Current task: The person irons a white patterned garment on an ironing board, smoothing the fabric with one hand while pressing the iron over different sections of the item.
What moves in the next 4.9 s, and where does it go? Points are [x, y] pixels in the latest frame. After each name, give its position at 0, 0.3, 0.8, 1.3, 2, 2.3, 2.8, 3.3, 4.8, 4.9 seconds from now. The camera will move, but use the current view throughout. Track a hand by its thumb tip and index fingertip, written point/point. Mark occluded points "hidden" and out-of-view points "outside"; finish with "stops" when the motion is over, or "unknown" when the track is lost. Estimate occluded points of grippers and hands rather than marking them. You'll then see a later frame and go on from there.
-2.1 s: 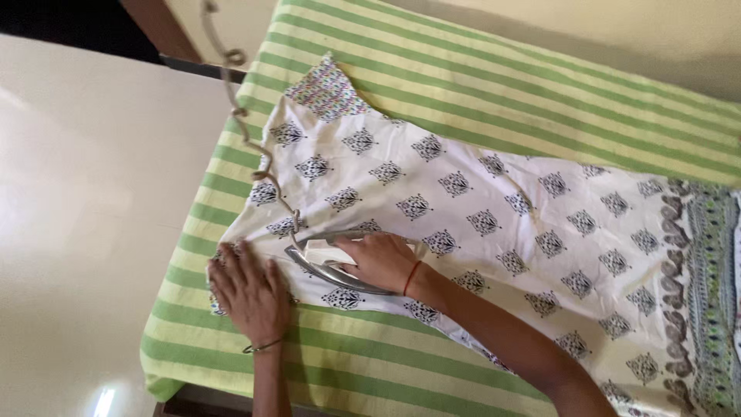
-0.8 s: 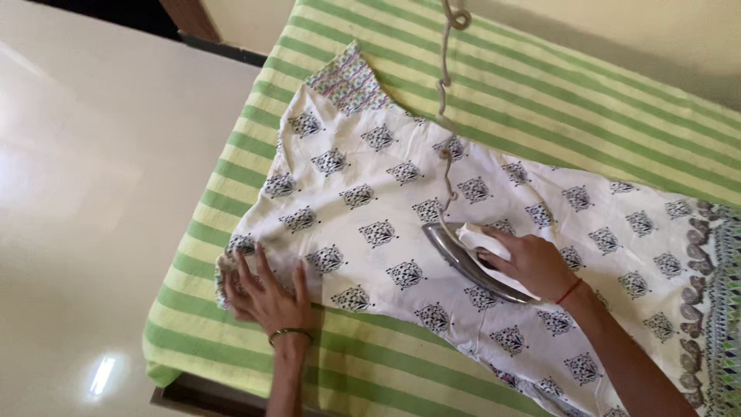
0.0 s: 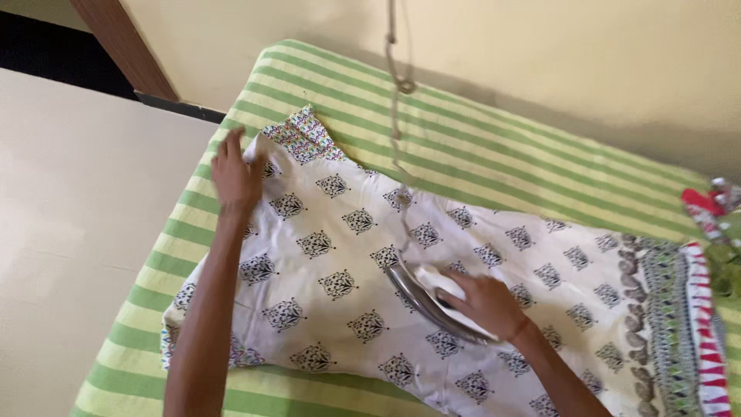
white and silver corded iron: [440, 301] [321, 240] [438, 261] [310, 235] [474, 252] [365, 243] [490, 276] [381, 287] [384, 313] [336, 309]
left hand: [266, 161]/[243, 139] [343, 381]/[341, 337] [345, 396]/[339, 358] [343, 397]/[338, 359] [334, 387]/[329, 357] [401, 395]/[404, 359] [399, 405]/[402, 369] [395, 400]/[393, 369] [408, 402]/[398, 382] [410, 405]/[398, 384]
right hand: [437, 292]/[437, 269] [314, 235]/[314, 211] [431, 255]/[431, 230] [306, 231]/[308, 215] [471, 247]/[469, 224] [361, 244]/[358, 221] [486, 274]/[483, 251] [379, 291]/[373, 266] [376, 318]/[376, 295] [319, 307]/[320, 284]

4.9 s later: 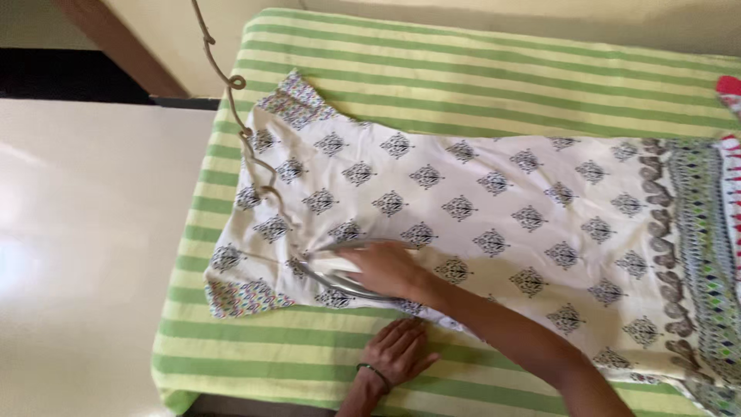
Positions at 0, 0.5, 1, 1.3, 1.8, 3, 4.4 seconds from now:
white and silver corded iron: [351, 272] [365, 263] [394, 265] [404, 244] [491, 256] [581, 214] [673, 227]
left hand: [436, 352]/[422, 334] [437, 356]/[413, 347] [404, 305]/[396, 296] [408, 244]/[383, 256] [466, 246]/[447, 250] [613, 198]/[591, 183] [700, 223]/[693, 208]
right hand: [333, 272]/[333, 252] [352, 266]/[346, 242] [394, 263]/[388, 237] [391, 275]/[396, 244] [509, 298]/[495, 265] outside outside

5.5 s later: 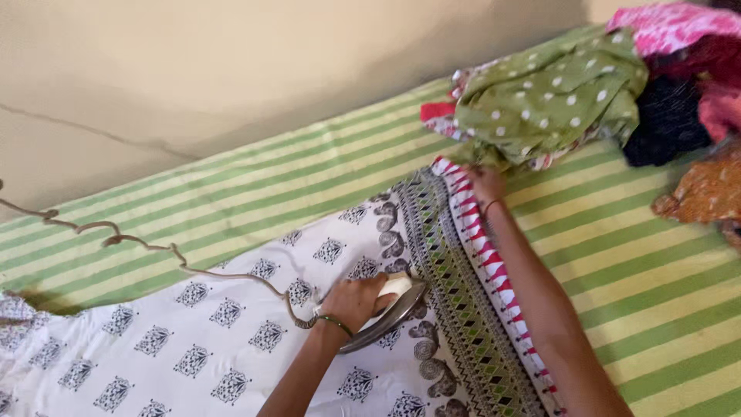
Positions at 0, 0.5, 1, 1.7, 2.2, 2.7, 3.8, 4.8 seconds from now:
white and silver corded iron: [382, 310] [420, 230] [381, 227] [409, 233] [317, 322] [419, 301] [362, 366] [322, 396]
left hand: [396, 291]/[386, 274] [436, 222]/[425, 212] [400, 216]/[393, 202] [426, 225]/[415, 214] [330, 304]/[323, 288] [437, 297]/[427, 280] [388, 361]/[382, 341] [343, 386]/[336, 362]
right hand: [463, 168]/[468, 173] [490, 212]/[494, 195] [505, 208]/[513, 198] [510, 245]/[511, 240] [490, 261]/[497, 255] [503, 254]/[502, 248] [509, 405]/[523, 384] [483, 369]/[489, 333]

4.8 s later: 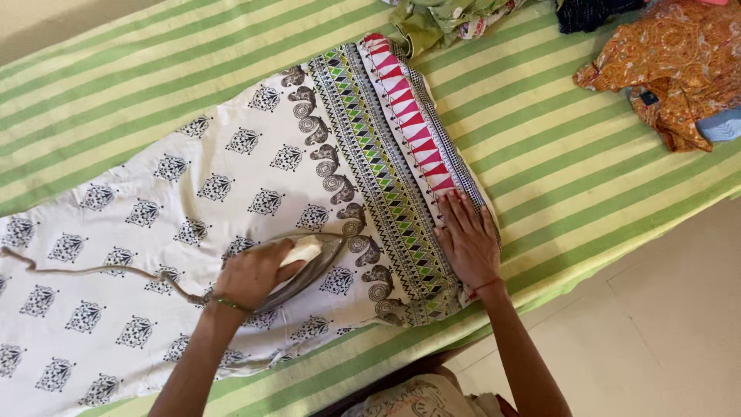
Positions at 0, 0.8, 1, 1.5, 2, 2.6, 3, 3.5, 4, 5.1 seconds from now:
white and silver corded iron: [289, 269] [283, 291] [294, 286] [323, 288] [282, 301] [186, 347] [136, 335] [246, 256] [171, 308] [167, 286]
left hand: [306, 257]/[299, 241] [299, 288]/[294, 266] [311, 278]/[304, 262] [342, 291]/[337, 266] [290, 300]/[283, 277] [198, 355]/[195, 325] [150, 326]/[142, 300] [265, 252]/[255, 230] [190, 292]/[184, 269] [183, 272]/[173, 253]
right hand: [439, 229]/[445, 198] [456, 229]/[455, 203] [453, 230]/[453, 204] [452, 227]/[451, 202] [450, 224]/[449, 200] [464, 229]/[469, 206] [477, 226]/[489, 203] [461, 234]/[486, 213] [421, 233]/[437, 214] [353, 248]/[373, 215]

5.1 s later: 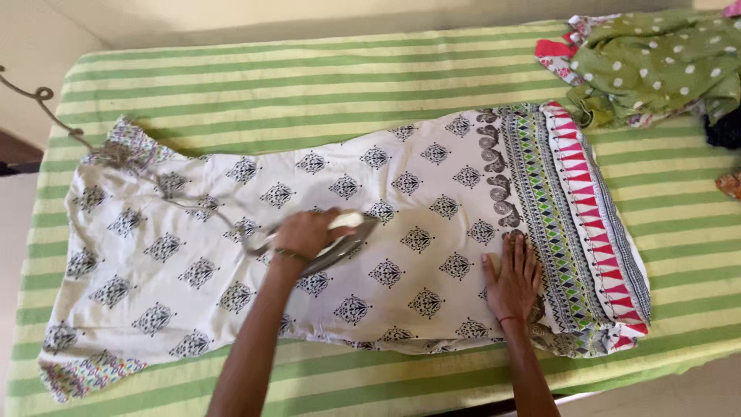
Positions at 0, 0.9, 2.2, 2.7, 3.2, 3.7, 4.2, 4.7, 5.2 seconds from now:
white and silver corded iron: [332, 240] [305, 267] [394, 205] [282, 255] [254, 202] [216, 300] [213, 223] [191, 315] [181, 217]
left hand: [354, 231]/[340, 215] [328, 258]/[314, 240] [414, 201]/[402, 182] [294, 226]/[272, 226] [249, 158]/[226, 159] [219, 266]/[198, 272] [211, 187]/[197, 198] [188, 283]/[158, 290] [177, 185]/[157, 196]
right hand: [485, 259]/[508, 235] [483, 257]/[506, 234] [470, 262]/[491, 235] [440, 263]/[457, 232] [439, 265]/[455, 232] [452, 274]/[464, 241] [449, 283]/[462, 251] stops

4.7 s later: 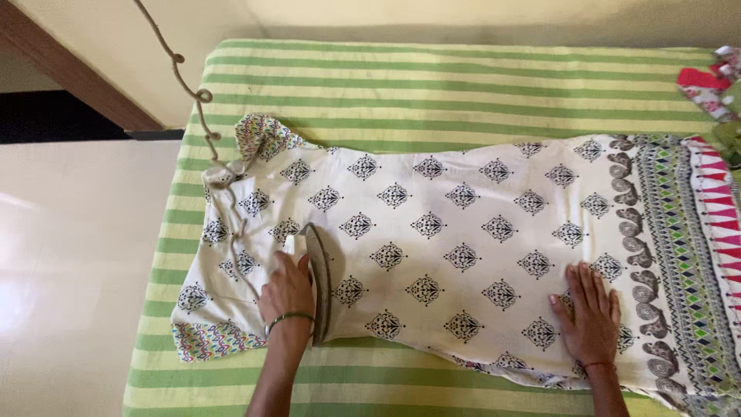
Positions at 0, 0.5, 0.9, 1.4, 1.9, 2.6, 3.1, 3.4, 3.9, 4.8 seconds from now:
white and silver corded iron: [304, 280] [299, 189] [275, 264] [267, 188] [251, 276] [242, 167] [219, 280] [213, 223] [221, 246] [228, 248]
left hand: [307, 251]/[279, 253] [301, 159]/[282, 167] [281, 235]/[251, 236] [269, 156]/[243, 159] [250, 243]/[220, 246] [240, 138]/[218, 142] [213, 246]/[187, 260] [207, 191]/[186, 202] [217, 214]/[192, 218] [225, 217]/[201, 224]

